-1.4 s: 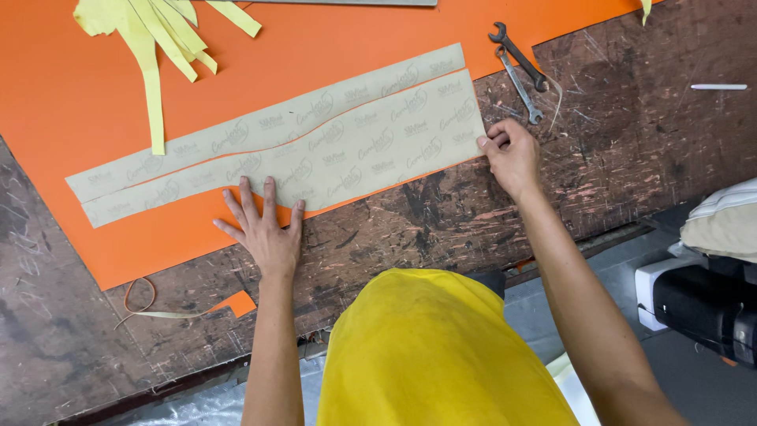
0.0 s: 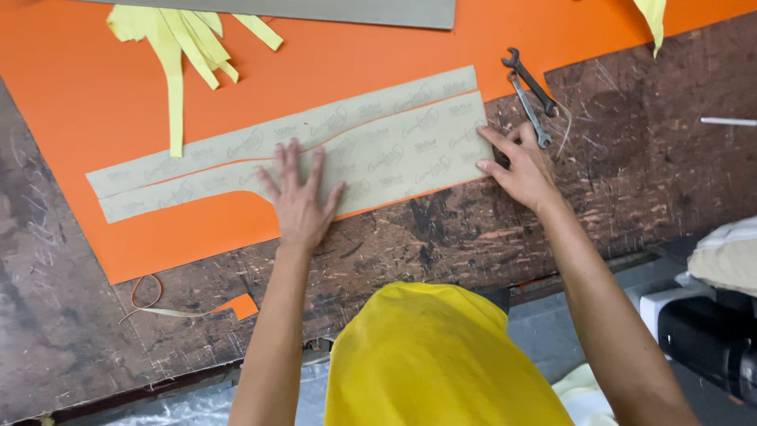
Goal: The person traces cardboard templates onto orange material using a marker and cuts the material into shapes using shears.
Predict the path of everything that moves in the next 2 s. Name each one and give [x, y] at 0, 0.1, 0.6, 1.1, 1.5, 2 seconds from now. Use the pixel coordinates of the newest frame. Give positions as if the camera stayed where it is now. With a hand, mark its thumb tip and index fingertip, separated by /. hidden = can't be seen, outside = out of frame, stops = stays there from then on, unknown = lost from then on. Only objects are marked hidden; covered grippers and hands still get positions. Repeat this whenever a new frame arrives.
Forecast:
left hand: [343, 185]/[319, 149] [361, 173]/[340, 134] [379, 162]/[359, 120] [297, 168]/[259, 132] [257, 169]/[217, 142] [192, 181]/[153, 163]
right hand: [482, 167]/[484, 130] [483, 166]/[486, 128] [477, 166]/[481, 125] [460, 132]/[466, 79] [459, 126]/[467, 76] [472, 120]/[486, 72]

